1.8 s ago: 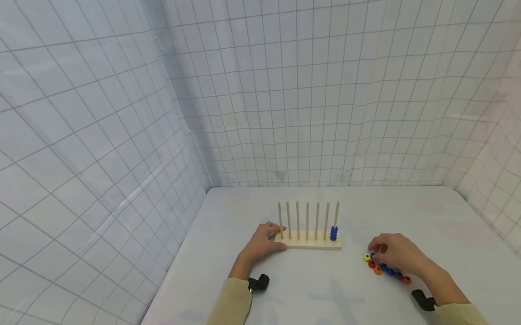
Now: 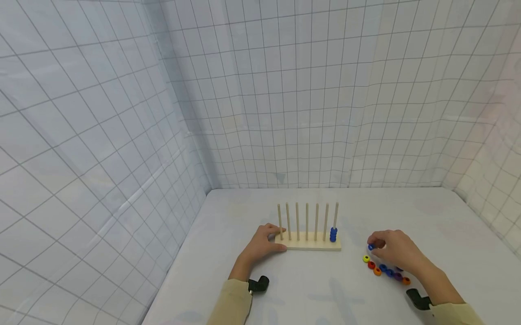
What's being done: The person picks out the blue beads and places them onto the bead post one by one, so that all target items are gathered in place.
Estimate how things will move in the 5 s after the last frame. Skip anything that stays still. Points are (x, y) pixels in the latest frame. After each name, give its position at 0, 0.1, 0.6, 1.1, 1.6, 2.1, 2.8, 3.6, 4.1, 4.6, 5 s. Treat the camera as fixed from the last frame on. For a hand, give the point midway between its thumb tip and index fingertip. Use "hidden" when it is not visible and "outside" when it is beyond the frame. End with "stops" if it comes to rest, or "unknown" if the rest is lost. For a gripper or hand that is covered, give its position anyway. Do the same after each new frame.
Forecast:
blue bead: (370, 246) (370, 245) (368, 242) (363, 237) (358, 231) (356, 228) (353, 222) (349, 216) (345, 211) (341, 206) (340, 204)
right hand: (362, 249) (361, 249) (357, 244) (353, 238) (348, 233) (345, 229) (343, 225) (338, 218) (335, 212) (332, 208) (330, 206)

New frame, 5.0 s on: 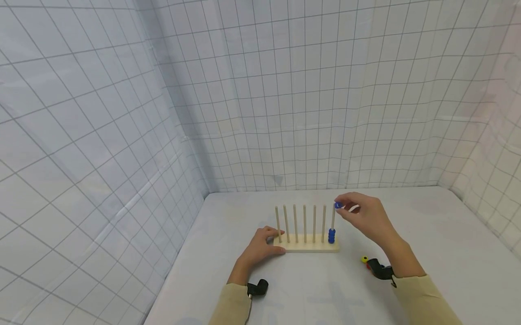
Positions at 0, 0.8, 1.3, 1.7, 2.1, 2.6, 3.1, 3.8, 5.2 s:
blue bead: (338, 205) (335, 205) (334, 206) (334, 207) (334, 209) (334, 210) (333, 213) (333, 216) (332, 221)
right hand: (328, 207) (325, 206) (323, 208) (322, 209) (322, 210) (322, 211) (321, 213) (321, 217) (321, 223)

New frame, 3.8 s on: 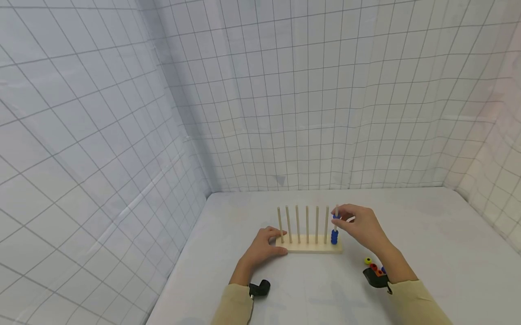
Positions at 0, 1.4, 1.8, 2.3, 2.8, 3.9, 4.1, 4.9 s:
blue bead: (336, 217) (335, 222) (335, 223) (335, 225) stops
right hand: (324, 218) (323, 224) (323, 226) (323, 227) (324, 229) (323, 231) (324, 230) (338, 230)

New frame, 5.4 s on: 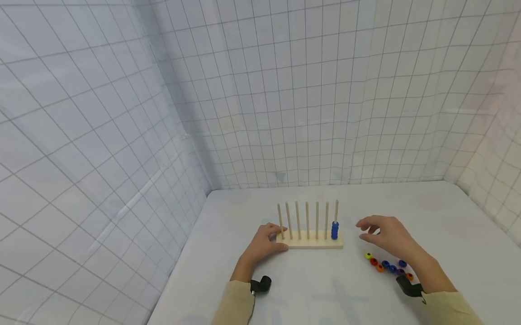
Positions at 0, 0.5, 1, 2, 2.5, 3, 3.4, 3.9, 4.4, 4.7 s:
blue bead: (385, 264) (385, 264) (385, 264) (382, 259) (382, 258) (381, 256) (381, 254) (380, 248) (378, 243) (375, 240)
right hand: (349, 232) (361, 243) (370, 254) (371, 257) (371, 258) (370, 258) (369, 256) (368, 251) (366, 246) (363, 244)

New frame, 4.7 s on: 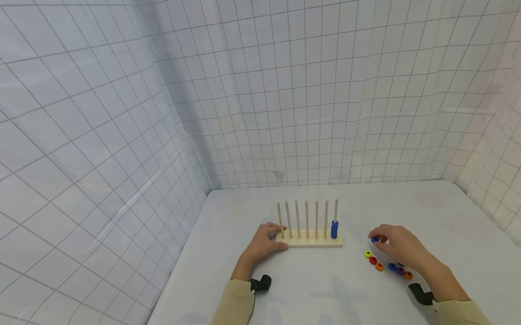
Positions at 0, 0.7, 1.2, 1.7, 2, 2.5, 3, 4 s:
blue bead: (374, 239) (369, 236) (366, 231) (362, 226) (360, 223) (356, 218) (353, 211) (342, 201)
right hand: (362, 243) (356, 238) (353, 233) (350, 229) (347, 225) (344, 220) (340, 212) (333, 202)

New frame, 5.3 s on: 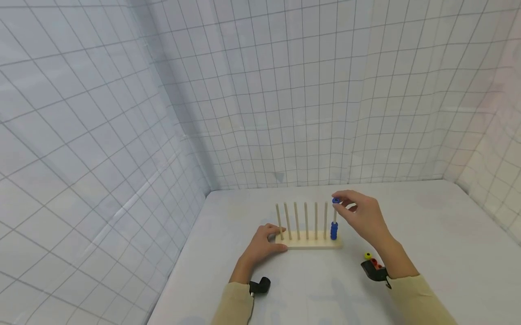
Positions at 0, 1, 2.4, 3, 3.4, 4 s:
blue bead: (336, 200) (336, 201) (337, 205) (336, 208) (336, 211) (335, 215)
right hand: (325, 201) (324, 202) (324, 206) (324, 209) (324, 212) (324, 216)

